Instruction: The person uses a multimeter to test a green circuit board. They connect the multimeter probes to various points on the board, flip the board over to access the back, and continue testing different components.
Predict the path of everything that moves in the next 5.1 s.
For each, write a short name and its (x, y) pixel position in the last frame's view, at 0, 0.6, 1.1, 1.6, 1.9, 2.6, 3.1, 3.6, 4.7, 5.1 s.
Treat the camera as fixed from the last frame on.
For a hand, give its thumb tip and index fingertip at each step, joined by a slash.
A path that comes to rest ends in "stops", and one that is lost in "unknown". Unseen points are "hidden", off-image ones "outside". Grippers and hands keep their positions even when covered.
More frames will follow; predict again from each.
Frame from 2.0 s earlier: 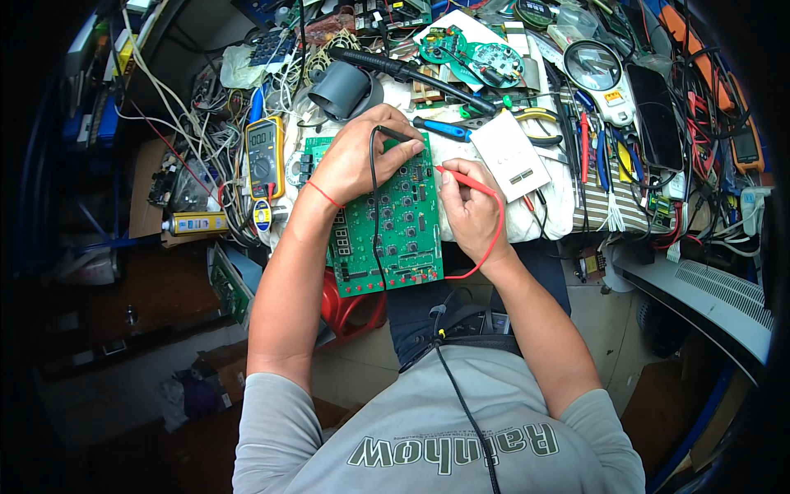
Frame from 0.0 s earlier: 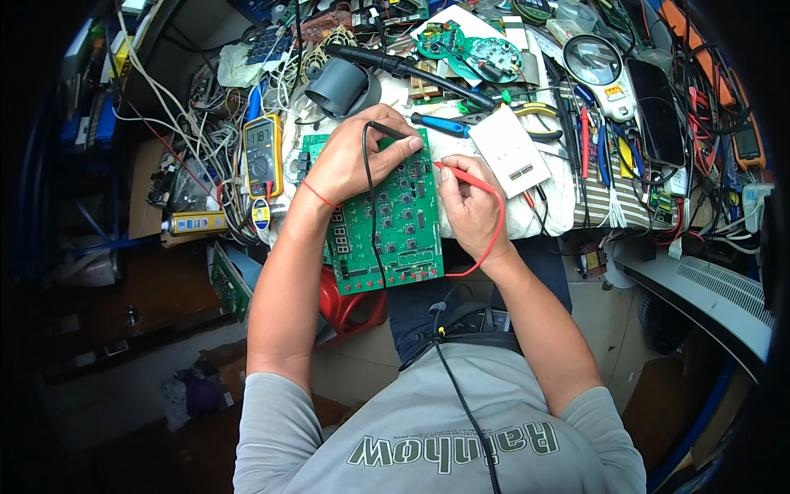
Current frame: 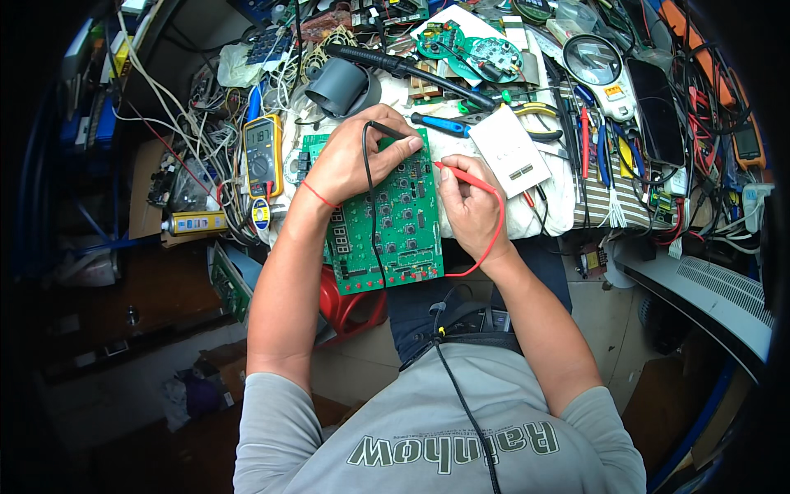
black multimeter probe: (389, 131) (390, 134) (393, 136) (394, 137) (395, 138) (399, 139) (398, 138) (366, 145) (310, 266) (318, 266)
left hand: (415, 145)/(413, 139) (416, 148)/(411, 141) (419, 151)/(412, 142) (418, 153)/(413, 143) (415, 154)/(413, 148) (422, 154)/(413, 141) (421, 154)/(412, 142) (394, 154)/(399, 140) (330, 260)/(326, 234) (337, 260)/(332, 234)

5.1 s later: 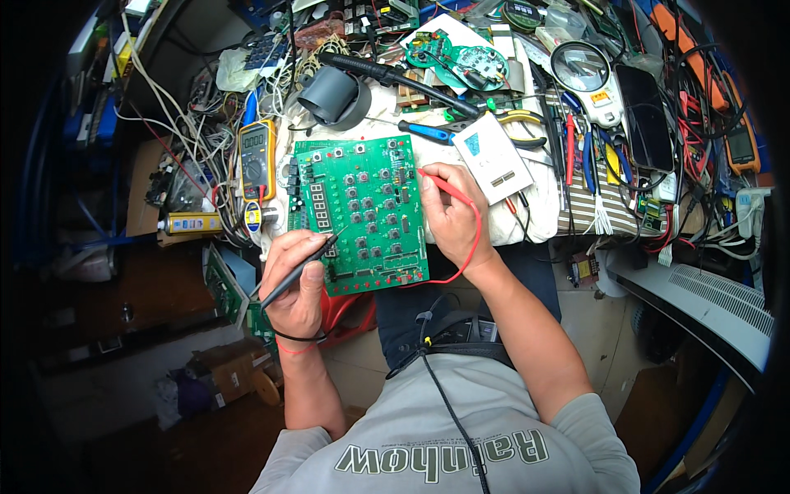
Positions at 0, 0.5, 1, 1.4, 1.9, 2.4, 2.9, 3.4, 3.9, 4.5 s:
red multimeter probe: (446, 186) (445, 187) (447, 187) (429, 246) (397, 360) (356, 337) (262, 149) (294, 171) stops
black multimeter probe: (301, 267) (313, 262) (306, 272) (320, 289) (354, 335) (286, 230) (249, 161) (264, 180) stops
left hand: (321, 262)/(317, 236) (340, 255)/(336, 231) (334, 261)/(331, 238) (351, 267)/(346, 248) (374, 306)/(372, 275) (363, 350)/(361, 324) (259, 174)/(259, 177) (243, 149)/(246, 136) (267, 142)/(260, 132) (224, 208)/(218, 194)
right hand: (425, 184)/(428, 170) (426, 186)/(427, 172) (426, 185)/(429, 170) (404, 242)/(402, 214) (363, 323)/(348, 304) (369, 331)/(341, 309) (426, 298)/(391, 272) (517, 292)/(507, 260) (519, 309)/(514, 280) (488, 323)/(484, 298)

